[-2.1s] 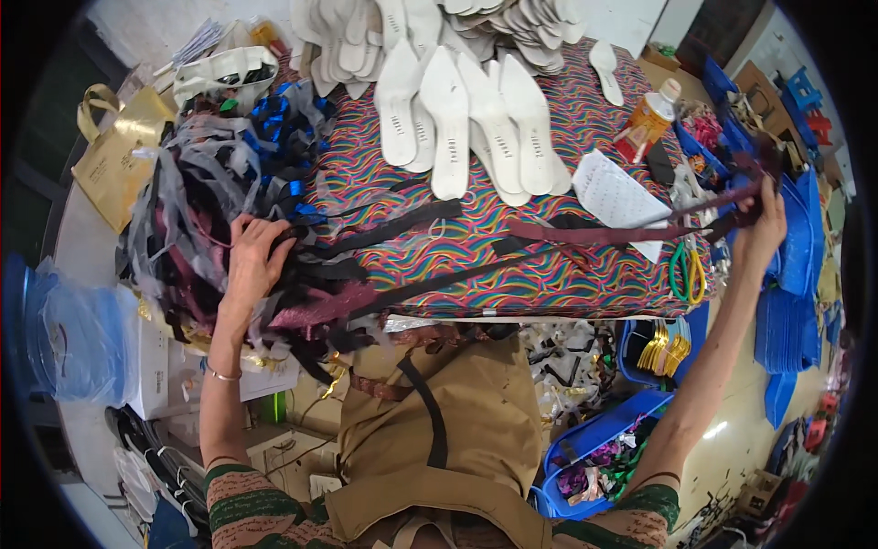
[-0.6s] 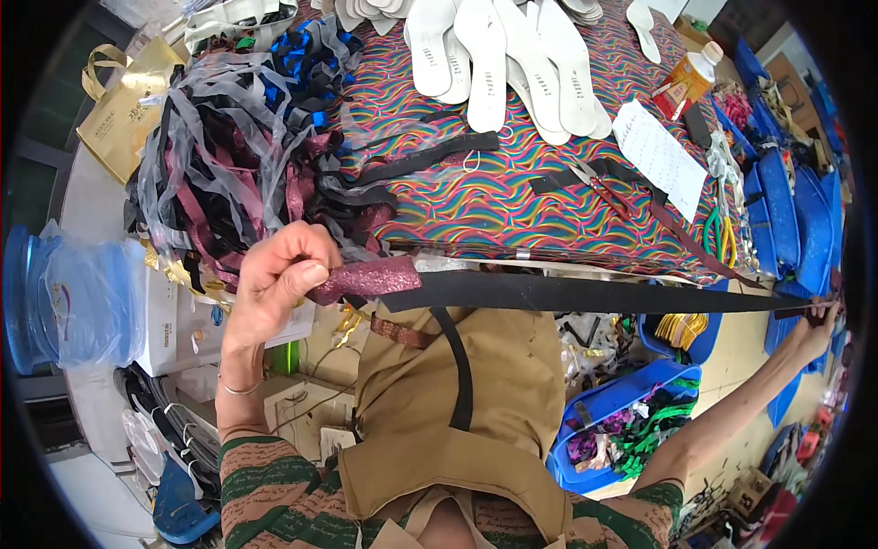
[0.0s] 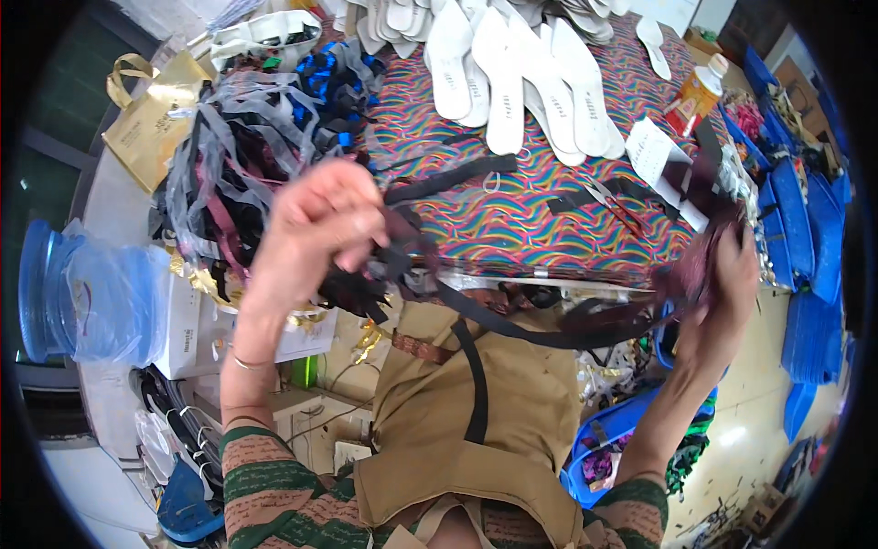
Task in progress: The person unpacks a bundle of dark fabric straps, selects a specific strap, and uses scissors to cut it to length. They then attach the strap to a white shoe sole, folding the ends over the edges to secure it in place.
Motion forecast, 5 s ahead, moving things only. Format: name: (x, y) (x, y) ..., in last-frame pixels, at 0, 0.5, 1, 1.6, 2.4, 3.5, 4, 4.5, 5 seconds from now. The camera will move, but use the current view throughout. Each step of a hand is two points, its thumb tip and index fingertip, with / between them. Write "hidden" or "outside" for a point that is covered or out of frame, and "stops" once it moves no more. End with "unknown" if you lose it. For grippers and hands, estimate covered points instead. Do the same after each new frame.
maroon glitter strap with black backing: (562, 338) (608, 130) stops
bunch of copper-brown and black straps: (439, 329) (439, 329) (493, 310) (622, 219) (101, 305) (101, 254) (62, 255) (177, 147) hidden
left hand: (371, 213)/(373, 200) (330, 199)/(327, 187) (393, 265)/(394, 235) (643, 310)/(646, 230) unknown
right hand: (742, 229)/(735, 190) (565, 314)/(562, 302) (540, 312)/(532, 296) (663, 130)/(610, 50) (360, 416)/(326, 379) (29, 233)/(42, 198) (314, 348)/(305, 333) (180, 513)/(110, 499) (300, 326)/(268, 314)

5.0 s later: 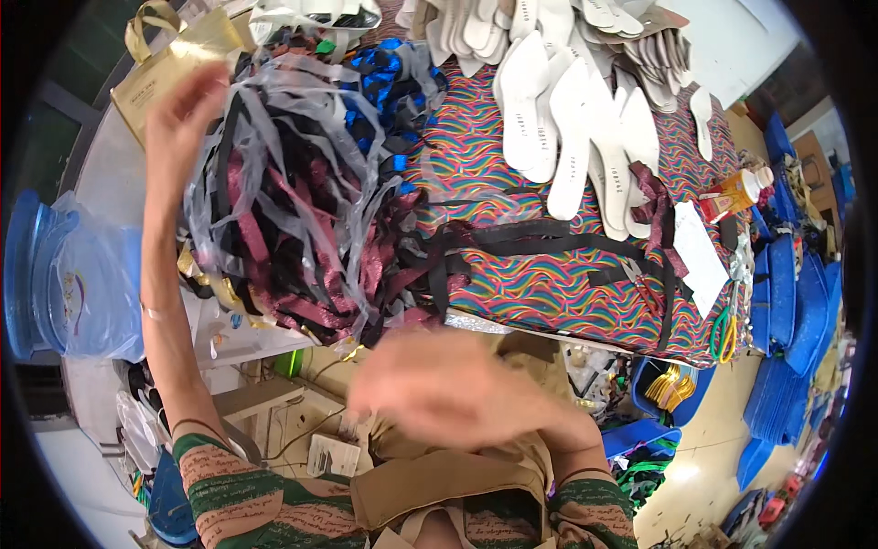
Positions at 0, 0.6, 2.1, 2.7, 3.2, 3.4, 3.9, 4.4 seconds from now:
maroon glitter strap with black backing: (656, 213) (651, 190) (553, 397) (579, 392) (524, 387) (540, 376) (635, 410) (586, 414)
left hand: (219, 93)/(222, 67) (388, 251)/(406, 221) (440, 291)/(452, 268) (503, 374)/(511, 367) (500, 374)/(507, 364) (461, 348)/(466, 342) (400, 366)/(407, 348) (555, 377)/(567, 367)
right hand: (392, 411)/(360, 401) (631, 222)/(639, 212) (777, 439)/(776, 434) (742, 435)/(741, 426) (518, 389)/(514, 375) (540, 393)/(545, 384) (642, 408)/(647, 393) (661, 394)/(658, 375)

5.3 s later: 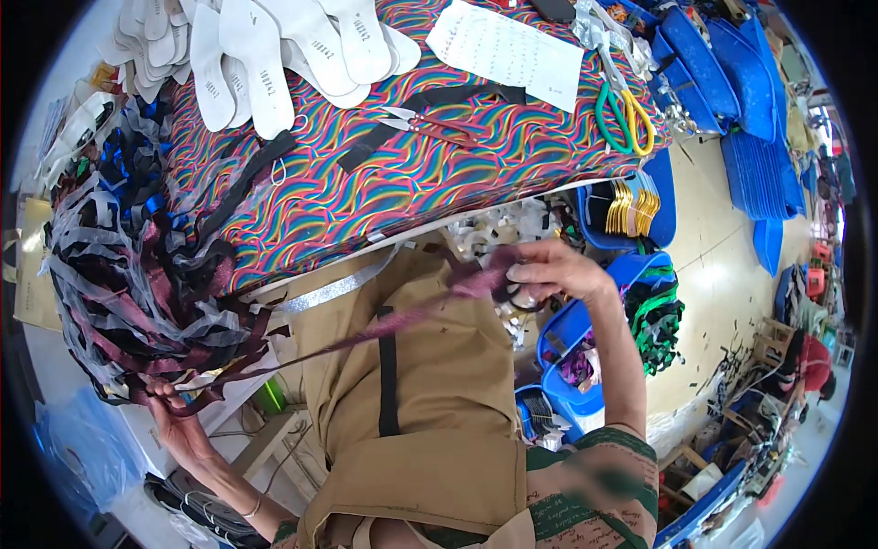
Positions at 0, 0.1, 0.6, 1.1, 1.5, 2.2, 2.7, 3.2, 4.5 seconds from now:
maroon glitter strap with black backing: (391, 324) (404, 282) (412, 332) (366, 348) (358, 356) (428, 335) (432, 354) (460, 358) (569, 313)
left hand: (150, 401)/(150, 385) (155, 405)/(155, 390) (210, 396)/(213, 388) (221, 392)/(222, 388) (223, 391)/(228, 390) (238, 378)/(242, 377) (208, 386)/(212, 379) (233, 380)/(237, 375) (523, 292)/(519, 295)
right hand: (516, 273)/(501, 273) (550, 263)/(534, 257) (588, 261)/(584, 259) (469, 317)/(471, 299) (420, 343)/(422, 332) (595, 277)/(595, 270) (609, 287)/(618, 280) (667, 278)/(631, 266) (670, 269)/(637, 268)

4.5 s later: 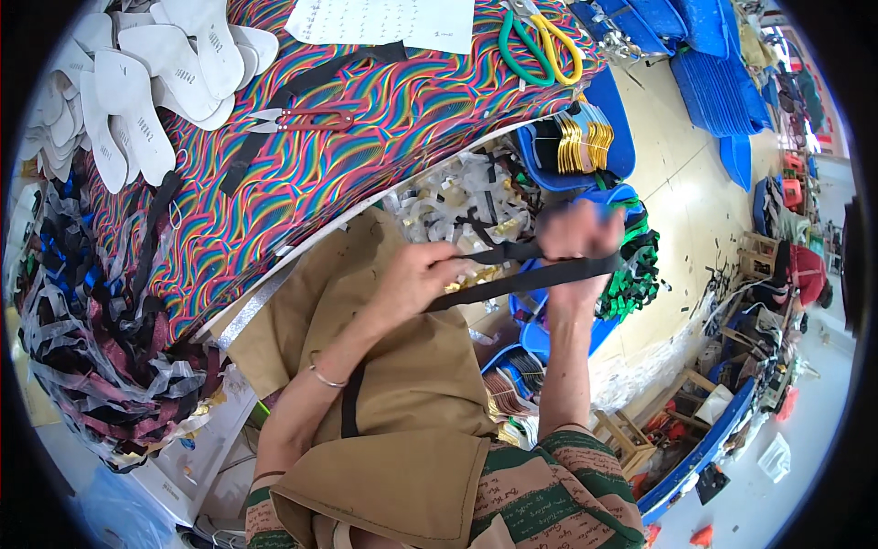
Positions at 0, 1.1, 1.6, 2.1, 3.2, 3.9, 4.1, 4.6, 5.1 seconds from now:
maroon glitter strap with black backing: (514, 283) (155, 265) (436, 301) (365, 363) (294, 350) (248, 309) (324, 356) (334, 336) (232, 289)
black fabric strap: (155, 217) (155, 217) (155, 217) (155, 217) (155, 217) (155, 217) (155, 217) (195, 386) (156, 385)
left hand: (460, 266)/(458, 270) (44, 298)/(55, 246) (381, 360)/(427, 299) (240, 444)/(244, 440) (162, 318)/(199, 273) (213, 318)/(245, 272) (140, 225)/(118, 211) (170, 357)/(165, 364) (211, 317)/(203, 290)
right hand: (628, 211)/(585, 218) (544, 302)/(546, 301) (461, 309)/(449, 203) (625, 189)/(624, 182) (401, 366)/(392, 358) (276, 327)/(269, 318) (314, 319)/(300, 317) (318, 252)/(293, 243) (264, 293)/(219, 267)

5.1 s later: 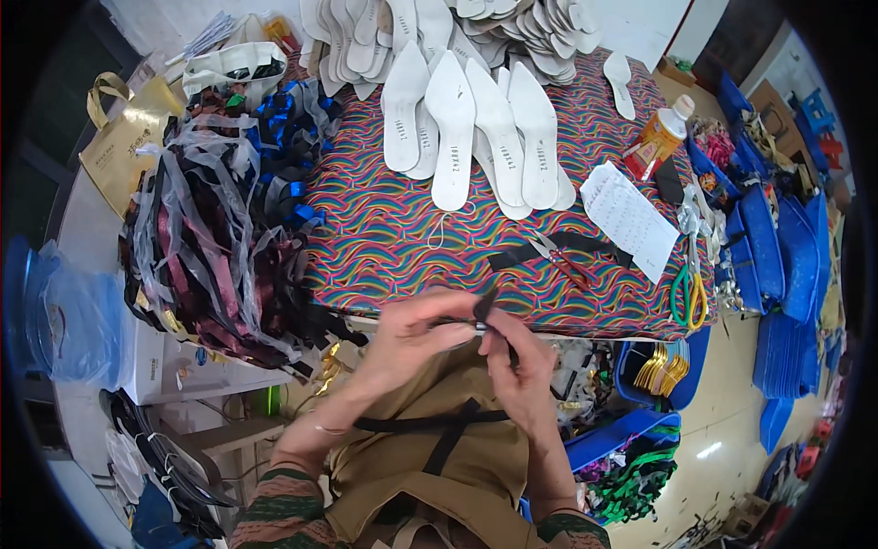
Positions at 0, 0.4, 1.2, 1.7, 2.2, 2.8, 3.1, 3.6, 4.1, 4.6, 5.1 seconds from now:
maroon glitter strap with black backing: (491, 329) (470, 331) (520, 304) (514, 301) (533, 339) (491, 306) (492, 314) (489, 308) (486, 321) (497, 288) (494, 302)
white pointed shoe insole: (451, 130) (451, 130) (451, 130) (427, 119) (427, 289) (444, 320) (442, 320) (451, 306) (455, 286) (455, 263) (456, 278)
left hand: (471, 335)/(475, 314) (456, 331)/(459, 324) (455, 138)/(434, 122) (421, 122)/(426, 97) (436, 280)/(449, 273) (455, 313)/(466, 304) (456, 314)/(463, 308) (466, 296)/(473, 290) (467, 275)/(481, 275) (487, 293)/(506, 292) (488, 316)/(495, 323)
right hand: (493, 345)/(489, 310) (501, 347)/(492, 314) (514, 177)/(511, 188) (503, 167)/(502, 177) (558, 267)/(544, 257) (492, 316)/(488, 294) (498, 322)/(493, 309) (495, 326)/(488, 305) (477, 357)/(466, 337) (492, 328)/(482, 316) (506, 329)/(502, 311)

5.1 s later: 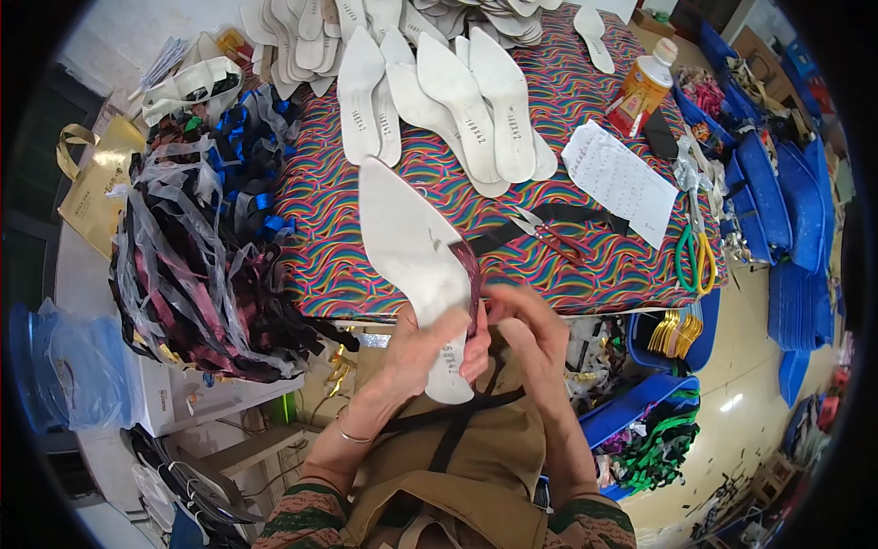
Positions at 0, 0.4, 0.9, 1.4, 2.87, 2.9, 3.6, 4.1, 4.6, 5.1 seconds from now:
maroon glitter strap with black backing: (475, 295) (493, 329) (441, 301) (482, 341) (486, 360) (487, 362) (467, 327) (433, 266) (422, 242) (443, 241)
white pointed shoe insole: (428, 274) (452, 299) (385, 253) (378, 280) (418, 372) (419, 374) (452, 377) (442, 357) (440, 357) (448, 357)
left hand: (467, 313)/(478, 319) (495, 359)/(501, 348) (443, 277)/(445, 257) (413, 269)/(423, 265) (419, 386)/(426, 361) (424, 386)/(427, 361) (458, 356)/(474, 328) (441, 306)/(462, 300) (425, 279)/(448, 279) (439, 268)/(462, 271)
right hand: (493, 322)/(487, 302) (488, 310)/(499, 309) (470, 380)/(474, 346) (479, 365)/(478, 350) (528, 352)/(526, 362) (537, 344)/(536, 352) (509, 370)/(514, 360) (471, 362)/(469, 362) (484, 376)/(484, 363) (469, 387)/(465, 365)

